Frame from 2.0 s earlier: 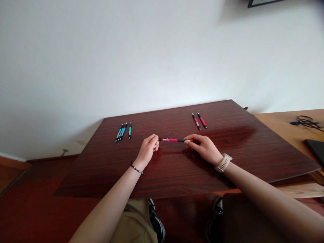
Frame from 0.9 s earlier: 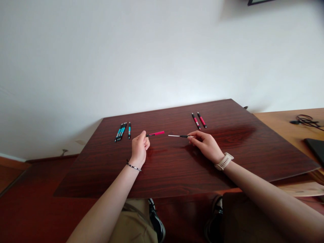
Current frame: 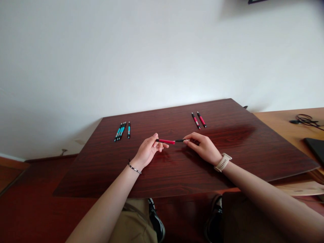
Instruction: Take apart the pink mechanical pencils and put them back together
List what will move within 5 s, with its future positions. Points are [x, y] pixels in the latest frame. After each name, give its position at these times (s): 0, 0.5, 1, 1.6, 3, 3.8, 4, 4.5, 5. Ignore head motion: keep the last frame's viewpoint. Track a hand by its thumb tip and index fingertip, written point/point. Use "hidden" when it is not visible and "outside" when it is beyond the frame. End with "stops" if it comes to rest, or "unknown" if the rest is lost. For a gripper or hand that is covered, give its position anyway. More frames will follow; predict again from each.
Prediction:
pink pencil barrel: [166, 141] [168, 143] [152, 135] [153, 135] [158, 129] [146, 137] [143, 137] stops
thin white refill tube: [170, 143] [167, 145] [156, 136] [157, 141] [157, 141] [156, 141] [156, 141] [159, 137] [164, 133]
left hand: [157, 134]/[153, 148] [159, 135]/[155, 148] [146, 130]/[140, 141] [147, 131]/[146, 140] [150, 125]/[151, 136] [138, 137]/[138, 141] [138, 138]/[137, 141] [155, 140]/[155, 142] [165, 136]/[165, 137]

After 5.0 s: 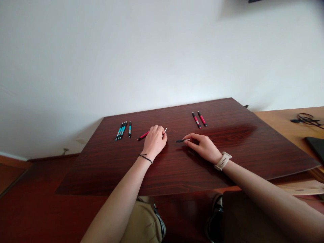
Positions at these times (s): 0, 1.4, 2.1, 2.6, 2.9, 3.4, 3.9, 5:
left hand: [165, 135]/[165, 137] [172, 132]/[170, 134] [172, 131]/[170, 133] [163, 135]/[161, 135] [164, 135]/[163, 132] [167, 132]/[166, 132] [171, 134]/[171, 133] [181, 143]/[179, 148]
right hand: [185, 142]/[184, 141] [187, 137]/[186, 138] [187, 138]/[187, 139] [187, 137]/[187, 140] [187, 137]/[187, 140] [187, 138]/[187, 140] [187, 138]/[187, 141] [188, 137]/[196, 149]

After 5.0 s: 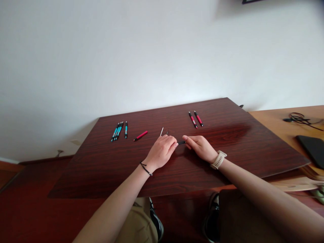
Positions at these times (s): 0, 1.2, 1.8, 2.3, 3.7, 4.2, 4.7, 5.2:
black pencil grip: [181, 142] [180, 140] [178, 142] [179, 139] [176, 141] [172, 133] stops
left hand: [177, 143]/[176, 148] [177, 138]/[175, 146] [175, 137]/[173, 147] [177, 143]/[177, 144] [179, 147]/[180, 137] [175, 138]/[176, 130] stops
right hand: [184, 137]/[193, 149] [184, 137]/[192, 147] [183, 138]/[189, 148] [181, 141]/[180, 140] [182, 143]/[181, 142] stops

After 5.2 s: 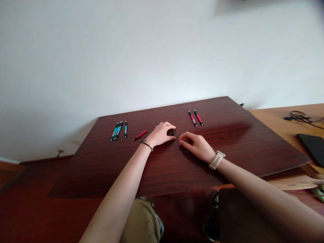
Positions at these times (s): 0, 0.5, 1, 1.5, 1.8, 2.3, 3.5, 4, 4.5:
pink pencil barrel: [141, 135] [141, 135] [141, 135] [141, 135] [141, 135] [141, 135] [141, 134] [162, 135] [170, 137]
left hand: [175, 138]/[177, 130] [175, 137]/[176, 130] [175, 138]/[177, 129] [171, 137]/[173, 128] [156, 133]/[158, 127] [143, 134]/[144, 130] [142, 135]/[143, 135] [163, 137]/[165, 135] [168, 140]/[169, 136]
right hand: [181, 142]/[180, 143] [181, 142]/[180, 143] [181, 143]/[180, 143] [181, 141]/[181, 141] [185, 133]/[185, 133] [182, 130]/[181, 130] [184, 132]/[182, 126] [181, 136]/[179, 128] [180, 134]/[180, 135]

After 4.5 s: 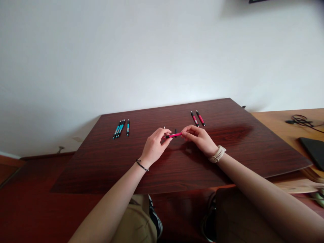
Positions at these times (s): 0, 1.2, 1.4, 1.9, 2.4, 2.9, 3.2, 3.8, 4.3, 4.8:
pink pencil barrel: [174, 136] [176, 131] [176, 131] [176, 132] [173, 134] [175, 133] [177, 132] [177, 132] [176, 131] [191, 116]
small pencil end cap: hidden [167, 131] [166, 130] [166, 132] [161, 132] [157, 133] stops
left hand: [171, 138]/[171, 135] [161, 128]/[162, 136] [163, 131]/[162, 129] [164, 132]/[164, 134] [163, 129]/[160, 141] [164, 131]/[161, 139] [154, 129]/[155, 133] [154, 131]/[158, 133] [154, 132]/[159, 130] [153, 131]/[157, 128]
right hand: [183, 133]/[183, 134] [183, 133]/[184, 131] [184, 132]/[185, 131] [183, 133]/[184, 132] [183, 135]/[181, 133] [183, 134]/[182, 133] [184, 133]/[185, 132] [184, 132]/[185, 131] [184, 132]/[185, 131] [196, 122]/[196, 122]

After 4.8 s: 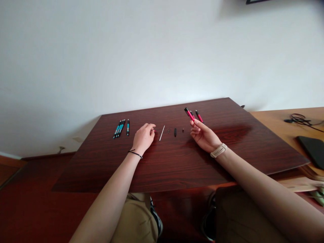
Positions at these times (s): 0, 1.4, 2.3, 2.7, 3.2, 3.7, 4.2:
pink pencil barrel: [190, 115] [172, 139] [137, 131] stops
left hand: [152, 131]/[156, 128] [176, 140]/[176, 141] [140, 129]/[139, 132] [136, 126]/[135, 130] [168, 132]/[170, 132] [185, 142]/[185, 143] [181, 143]/[182, 144]
right hand: [195, 121]/[195, 121] [178, 138]/[177, 138] [182, 134]/[179, 133] [181, 134]/[179, 133] [178, 145]/[174, 129] [179, 147]/[174, 126] [179, 147]/[174, 128]

